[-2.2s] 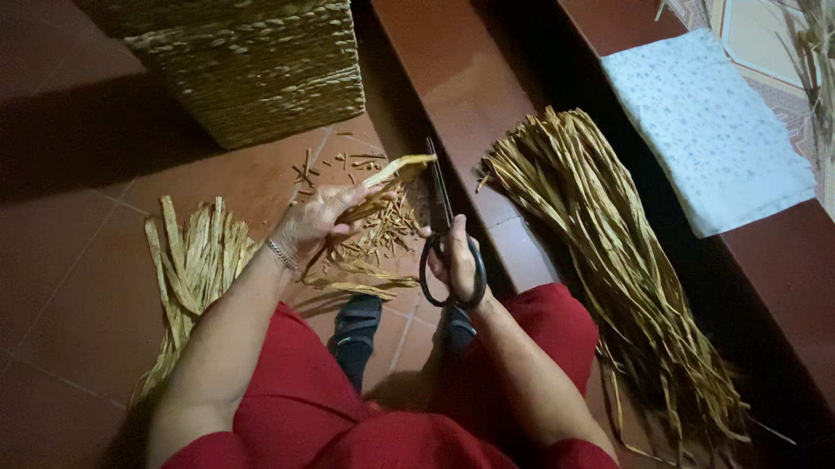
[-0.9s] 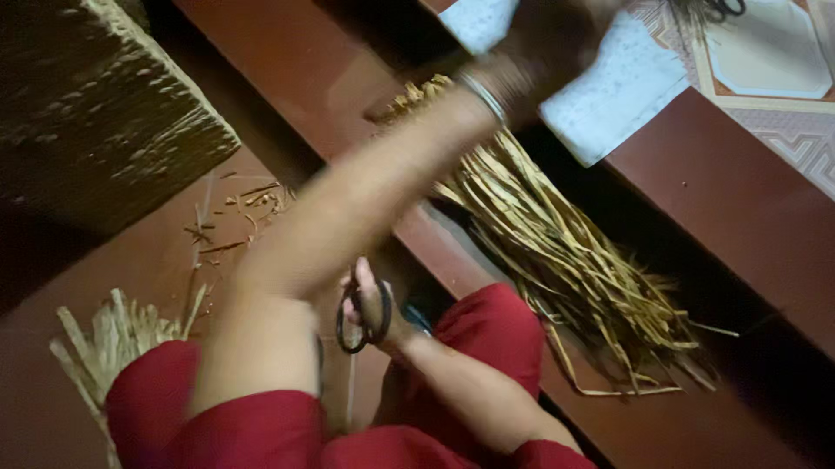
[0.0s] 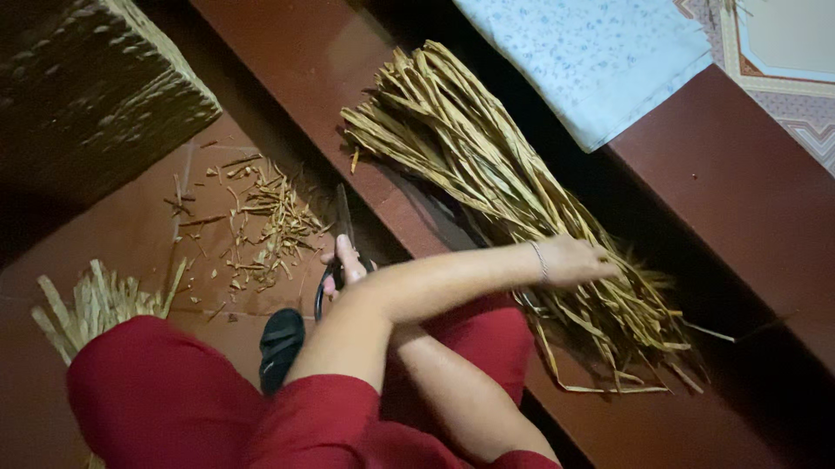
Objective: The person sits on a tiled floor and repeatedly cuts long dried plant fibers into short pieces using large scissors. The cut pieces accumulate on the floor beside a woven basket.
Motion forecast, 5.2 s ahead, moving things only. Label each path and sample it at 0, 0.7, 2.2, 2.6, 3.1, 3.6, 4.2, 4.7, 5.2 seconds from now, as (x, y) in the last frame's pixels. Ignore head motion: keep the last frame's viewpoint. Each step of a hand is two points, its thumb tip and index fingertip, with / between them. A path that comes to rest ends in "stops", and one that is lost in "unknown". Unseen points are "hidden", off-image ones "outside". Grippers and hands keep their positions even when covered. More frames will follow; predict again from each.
large black scissors: (342, 250) (341, 263) (300, 204) (251, 177) (247, 181) (254, 188) (195, 201) (239, 162) (209, 173)
small bunch of dried fibers: hidden hidden hidden (49, 373) (78, 374) (69, 357) (109, 208) (223, 201) (192, 218)
left hand: (591, 274)/(617, 271) (284, 167)/(288, 163) (72, 266)/(76, 257) (70, 366)/(76, 368) (107, 350)/(63, 381) (82, 352)/(75, 357) (119, 222)/(118, 200) (240, 238)/(231, 209) (197, 200)/(251, 227)
right hand: (342, 238)/(322, 262) (329, 246)/(322, 268) (297, 177)/(278, 197) (248, 162)/(237, 185) (246, 174)/(241, 194) (244, 181)/(236, 197) (167, 189)/(166, 193) (211, 187)/(225, 177) (194, 222)/(193, 207)

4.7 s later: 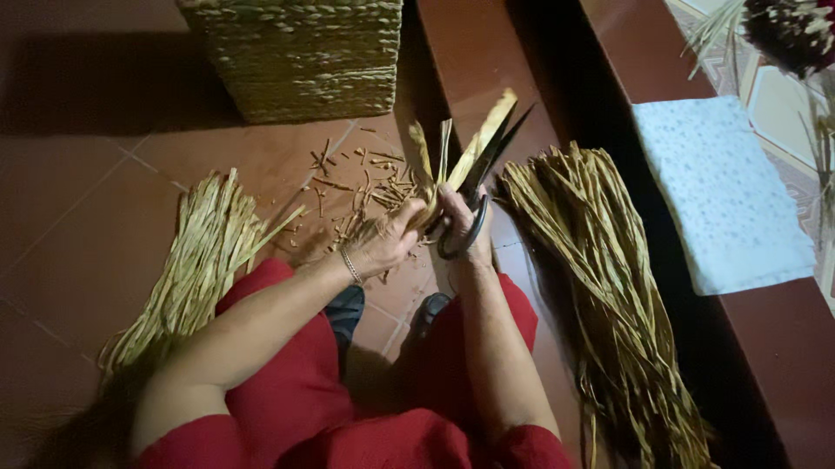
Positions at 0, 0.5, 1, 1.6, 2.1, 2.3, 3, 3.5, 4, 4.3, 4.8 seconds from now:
large black scissors: (475, 182) (474, 185) (447, 194) (414, 201) (501, 196) (505, 193) (459, 193) (449, 193) (423, 213) stops
small bunch of dried fibers: (437, 202) (442, 209) (419, 197) (393, 186) (436, 222) (437, 219) (408, 229) (399, 225) (375, 222) stops
left hand: (417, 233)/(425, 208) (407, 188)/(409, 225) (407, 175)/(412, 174) (392, 163)/(395, 167) (426, 225)/(428, 210) (430, 215)/(432, 206) (422, 188)/(426, 187) (418, 183)/(416, 178) (395, 172)/(395, 168) stops
right hand: (445, 189)/(451, 186) (440, 212)/(436, 199) (416, 218)/(419, 198) (396, 220)/(404, 199) (464, 187)/(477, 187) (464, 195)/(477, 181) (416, 212)/(434, 185) (418, 211)/(434, 191) (415, 224)/(426, 202) stops

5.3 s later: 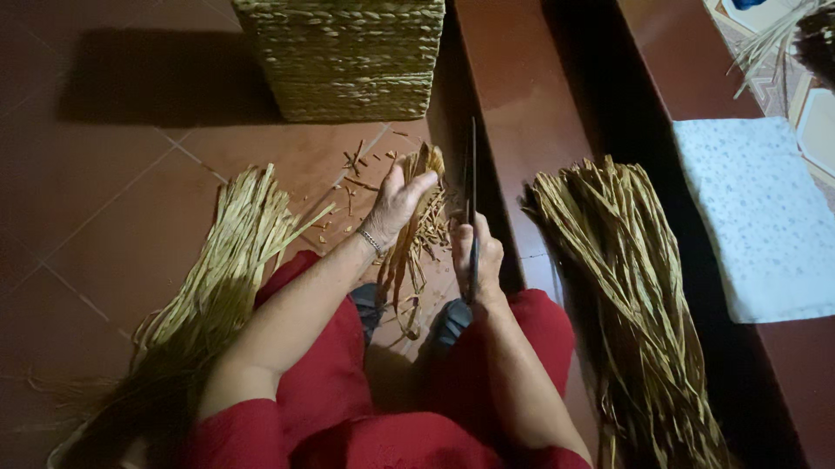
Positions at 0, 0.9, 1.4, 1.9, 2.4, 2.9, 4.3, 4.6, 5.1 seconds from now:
large black scissors: (472, 215) (454, 220) (471, 216) (477, 210) (469, 205) (489, 208) (452, 221) (475, 215) (476, 205)
small bunch of dried fibers: (407, 228) (408, 228) (411, 229) (421, 232) (425, 243) (429, 235) (408, 230) (415, 236) (420, 247)
left hand: (428, 177)/(427, 164) (430, 180)/(430, 177) (435, 179)/(435, 177) (440, 187)/(446, 172) (443, 195)/(447, 191) (449, 193)/(446, 172) (430, 182)/(432, 178) (438, 183)/(437, 183) (453, 195)/(459, 186)
right hand: (463, 223)/(460, 213) (447, 229)/(454, 209) (464, 224)/(456, 231) (439, 227)/(461, 209) (440, 219)/(460, 199) (453, 215)/(468, 196) (446, 231)/(454, 221) (442, 225)/(453, 217) (441, 222)/(458, 196)

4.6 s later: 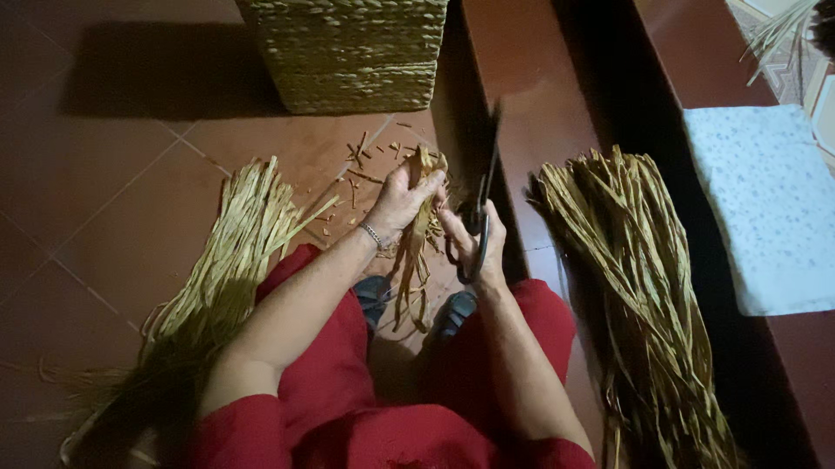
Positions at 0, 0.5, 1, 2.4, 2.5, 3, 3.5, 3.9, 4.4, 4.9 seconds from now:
large black scissors: (479, 206) (480, 195) (475, 194) (612, 232) (612, 235) (614, 253) (556, 247) (503, 226) (478, 219) (497, 216)
small bunch of dried fibers: (419, 228) (423, 239) (433, 248) (438, 182) (436, 182) (411, 189) (356, 229) (379, 208) (392, 212) (390, 209)
left hand: (441, 173)/(441, 174) (457, 185)/(463, 177) (463, 190)/(478, 188) (297, 103)/(309, 102) (287, 101)/(301, 99) (236, 94)/(254, 88) (338, 95)/(353, 97) (415, 151)/(422, 143) (430, 179)/(440, 168) (429, 160)/(441, 156)
right hand: (446, 217)/(457, 208) (444, 213)/(461, 186) (446, 221)/(463, 192) (590, 225)/(586, 218) (588, 226)/(588, 218) (589, 244)/(590, 241) (539, 242)/(546, 232) (491, 236)/(501, 213) (466, 237)/(486, 208) (491, 230)/(479, 227)

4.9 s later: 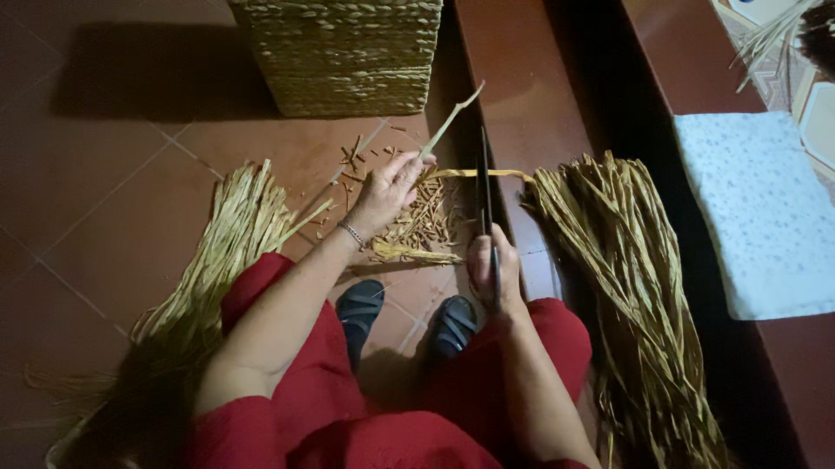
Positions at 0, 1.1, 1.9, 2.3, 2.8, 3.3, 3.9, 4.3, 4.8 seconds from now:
large black scissors: (488, 221) (513, 231) (489, 230) (505, 227) (486, 208) (498, 214) (716, 265) outside outside
small bunch of dried fibers: (381, 215) (372, 224) (356, 216) (366, 218) (416, 236) (433, 239) (511, 251) (649, 313) (669, 346)
left hand: (419, 166)/(432, 161) (395, 153)/(408, 162) (372, 155)/(373, 167) (373, 154)/(388, 163) (436, 217)/(453, 181) (443, 229)/(468, 200) (459, 260)/(467, 249) (483, 239)/(487, 239) (640, 220)/(637, 225)
right hand: (482, 236)/(470, 233) (534, 235)/(493, 224) (521, 225)/(469, 219) (513, 224)/(488, 219) (450, 213)/(472, 194) (461, 218)/(481, 199) (650, 245)/(674, 223) outside outside

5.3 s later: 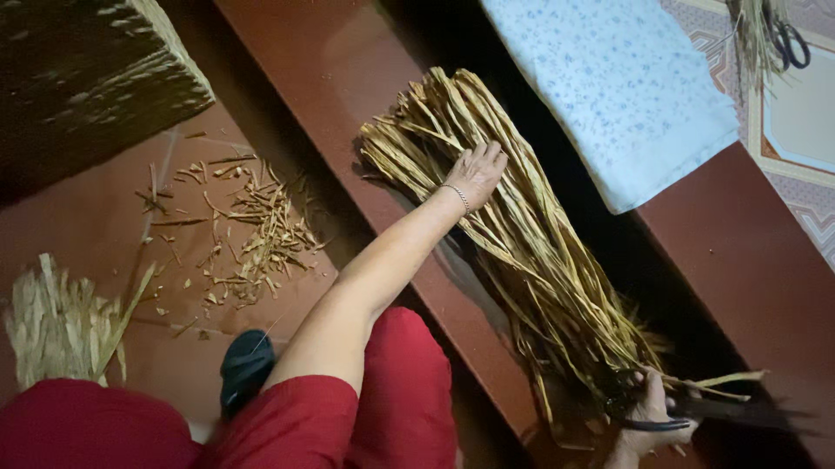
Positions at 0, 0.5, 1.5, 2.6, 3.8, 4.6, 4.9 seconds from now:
large black scissors: (691, 410) (712, 454) (285, 198) (298, 195) (308, 235) (314, 244) (301, 236)
large bundle of pale dried fibers: (63, 345) (63, 345) (63, 345) (66, 409) (124, 341) (104, 327) (104, 327)
left hand: (482, 179)/(498, 160) (364, 184)/(386, 159) (57, 404)/(35, 406) (149, 364)/(65, 369) (235, 313)/(193, 271) (221, 246)/(213, 247) (183, 227)/(183, 224)
right hand: (653, 371)/(681, 377) (706, 424)/(703, 416) (275, 165)/(262, 196) (299, 189)/(297, 219) (306, 224)/(285, 230) (305, 243)/(290, 242) (290, 236)/(275, 235)

